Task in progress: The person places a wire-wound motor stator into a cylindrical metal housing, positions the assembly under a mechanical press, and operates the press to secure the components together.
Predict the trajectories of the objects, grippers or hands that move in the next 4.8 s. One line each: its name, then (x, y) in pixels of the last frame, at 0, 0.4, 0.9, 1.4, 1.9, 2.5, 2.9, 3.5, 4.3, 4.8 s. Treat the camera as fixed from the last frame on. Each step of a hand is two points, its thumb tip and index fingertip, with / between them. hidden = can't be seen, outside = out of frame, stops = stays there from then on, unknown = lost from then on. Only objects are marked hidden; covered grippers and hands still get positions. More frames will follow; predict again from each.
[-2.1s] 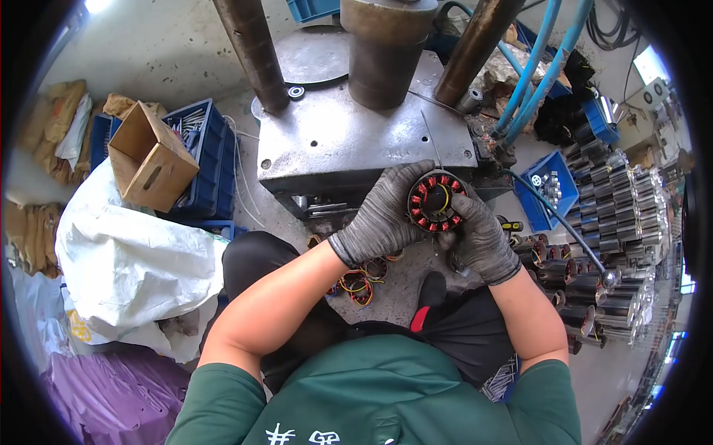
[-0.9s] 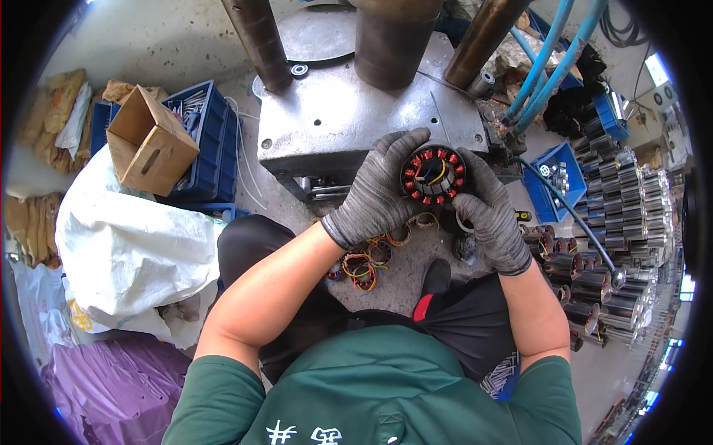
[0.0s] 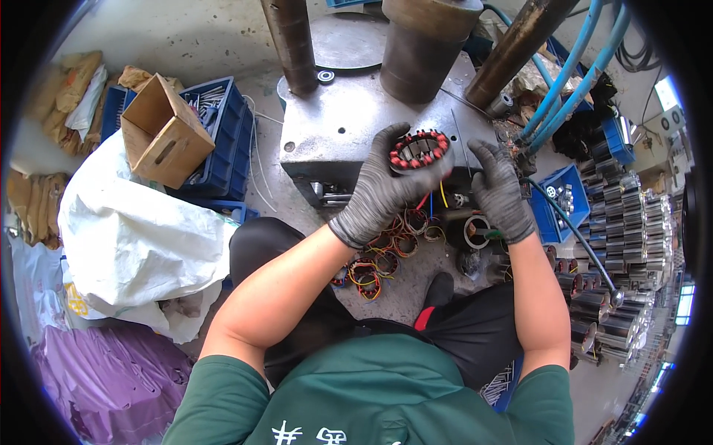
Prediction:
wire-wound motor stator: (421, 156) (388, 139) (373, 132) (391, 143) (395, 147) (387, 143) (396, 153) (434, 183) (433, 193) (433, 197)
thin metal rod: (459, 136) (457, 143) (498, 153) (480, 168) (470, 175) (487, 154) (471, 148) (452, 142) stops
left hand: (442, 195)/(401, 127) (343, 118)/(396, 132) (325, 120)/(395, 125) (345, 126)/(407, 143) (350, 127)/(405, 143) (343, 125)/(408, 145) (347, 129)/(411, 150) (404, 146)/(447, 179) (431, 197)/(428, 167) (428, 200)/(427, 173)
right hand: (479, 174)/(472, 141) (473, 173)/(464, 152) (501, 162)/(504, 149) (480, 177)/(483, 164) (462, 177)/(466, 167) (480, 152)/(479, 144) (449, 168)/(444, 143) (443, 187)/(445, 160) (449, 205)/(448, 177) (433, 207)/(439, 189)

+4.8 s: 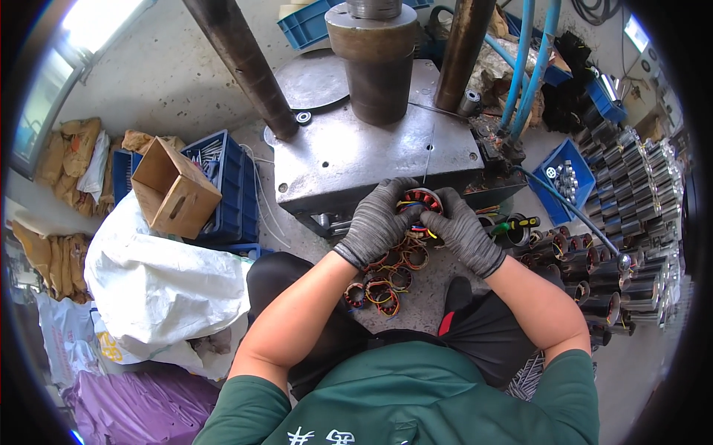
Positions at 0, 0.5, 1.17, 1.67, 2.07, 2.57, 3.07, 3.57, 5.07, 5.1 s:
wire-wound motor stator: (421, 207) (417, 210) (437, 225) (421, 214) (424, 199) outside outside outside hidden hidden
left hand: (417, 210)/(411, 185) (407, 206)/(402, 186) (419, 255)/(444, 220) (423, 242)/(418, 202) (419, 204)/(417, 177) outside outside outside (307, 341)/(299, 335) (308, 347)/(298, 341)
right hand: (421, 216)/(426, 198) (408, 231)/(422, 192) (441, 224)/(434, 187) (411, 245)/(414, 181) (410, 234)/(421, 166) (421, 211)/(420, 178) (408, 239)/(404, 204) (412, 250)/(404, 218) (488, 247)/(473, 218) (494, 247)/(478, 219)

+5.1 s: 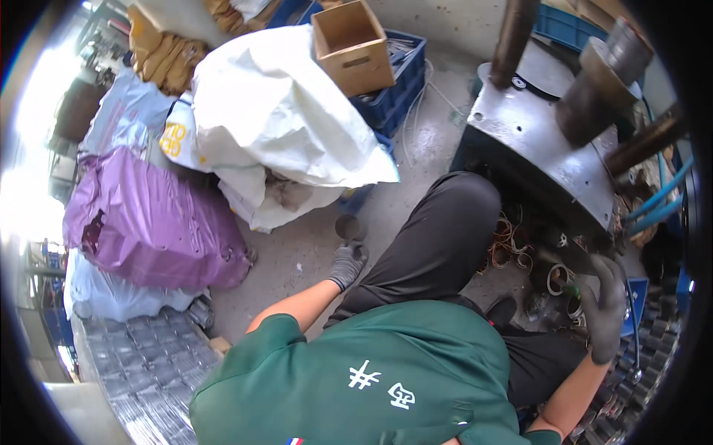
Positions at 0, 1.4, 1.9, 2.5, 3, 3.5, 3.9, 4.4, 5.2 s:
shiny cylindrical metal housing: (349, 228) (501, 54) outside hidden hidden hidden hidden hidden hidden
press lever with ball knob: (634, 317) (650, 274) (652, 275) (653, 279) (655, 278) (655, 285) (648, 313) (629, 301) (615, 312)
left hand: (365, 257)/(361, 246) (494, 51)/(502, 47) unknown

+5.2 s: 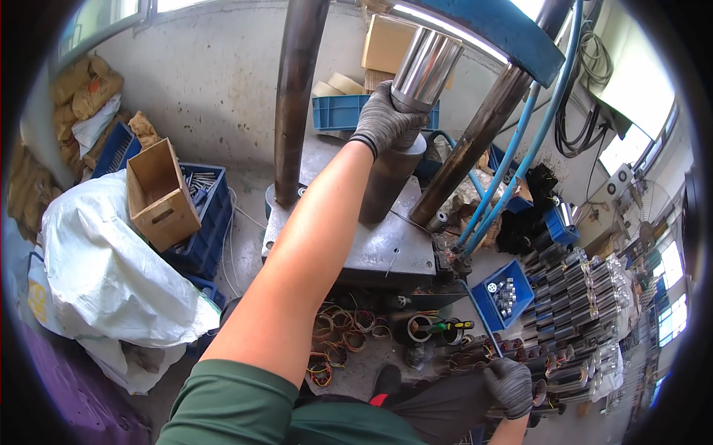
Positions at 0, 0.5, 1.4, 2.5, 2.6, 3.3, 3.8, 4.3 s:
shiny cylindrical metal housing: (426, 70) (426, 69) (424, 73) (419, 76) (418, 76) (411, 83) (411, 88) (409, 92)
press lever with ball knob: (483, 320) (484, 321) (506, 295) (484, 322) (485, 322) (485, 321) (486, 319) (491, 318)
right hand: (487, 371)/(491, 366) (489, 369)/(493, 367) (550, 286)/(550, 274) (487, 371)/(493, 371) (488, 370)/(494, 369) (488, 369)/(495, 368) (491, 367)/(496, 368) (496, 371)/(497, 361)

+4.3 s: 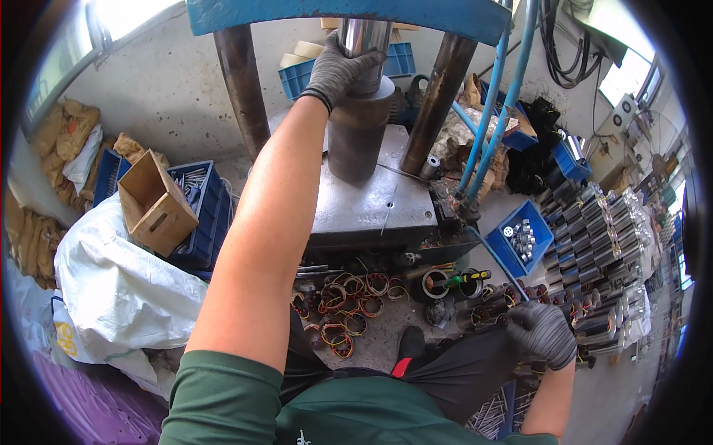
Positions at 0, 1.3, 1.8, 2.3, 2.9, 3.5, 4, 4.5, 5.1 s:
shiny cylindrical metal housing: (364, 39) (364, 44) (363, 44) (364, 47) (358, 58) (326, 183) (325, 185) (314, 189) (303, 212)
short steel guide sleeve: (365, 81) (365, 81) (365, 81) (365, 81) (365, 95) (355, 164) (348, 217) (334, 209) (320, 235)
press lever with ball knob: (502, 267) (499, 263) (503, 261) (522, 227) (520, 202) (520, 257) stops
left hand: (385, 60)/(349, 37) (382, 62)/(350, 49) (384, 62)/(352, 51) (385, 63)/(344, 32) (379, 83)/(340, 47) (323, 181)/(320, 174) (323, 183)/(316, 179) (290, 169)/(288, 167) (296, 172)/(289, 174)
right hand: (513, 327)/(515, 315) (522, 315)/(519, 299) (529, 306)/(525, 290) (561, 190)/(564, 181) (545, 126)/(554, 147) (491, 298)/(497, 271) (329, 231)/(358, 186) (318, 225)/(341, 184) (300, 243)/(341, 221)

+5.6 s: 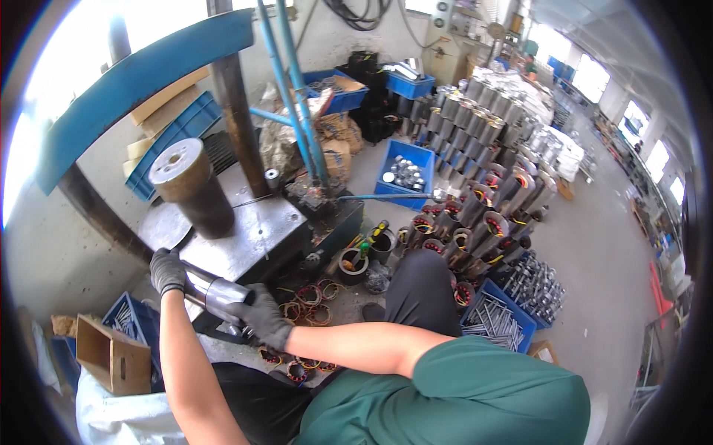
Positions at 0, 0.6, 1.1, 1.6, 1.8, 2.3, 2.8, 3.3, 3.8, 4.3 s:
wire-wound motor stator: hidden hidden hidden hidden hidden (470, 252) (425, 300) (450, 319) hidden hidden
shiny cylindrical metal housing: (197, 285) (204, 285) (216, 275) (280, 283) (329, 314) (442, 245) (423, 305) (447, 322) hidden hidden
short steel guide sleeve: (231, 301) (210, 164) (180, 135) (175, 138) (175, 138) (175, 138) (175, 138) (175, 138) hidden hidden
left hand: (175, 249)/(171, 256) (167, 263)/(169, 268) (181, 249)/(176, 249) (294, 291)/(291, 282) (340, 339)/(339, 325) (250, 279)/(247, 262) (280, 315)/(277, 310) (299, 330)/(300, 322) (291, 308)/(288, 299) (292, 287)/(286, 279)
right hand: (229, 305)/(237, 291) (210, 193)/(222, 145) (188, 157)/(204, 120) (288, 271)/(289, 291) (328, 332)/(325, 325) (465, 271)/(459, 268) (425, 312)/(425, 314) (450, 328)/(449, 331) (443, 265)/(439, 251) (317, 343)/(307, 344)

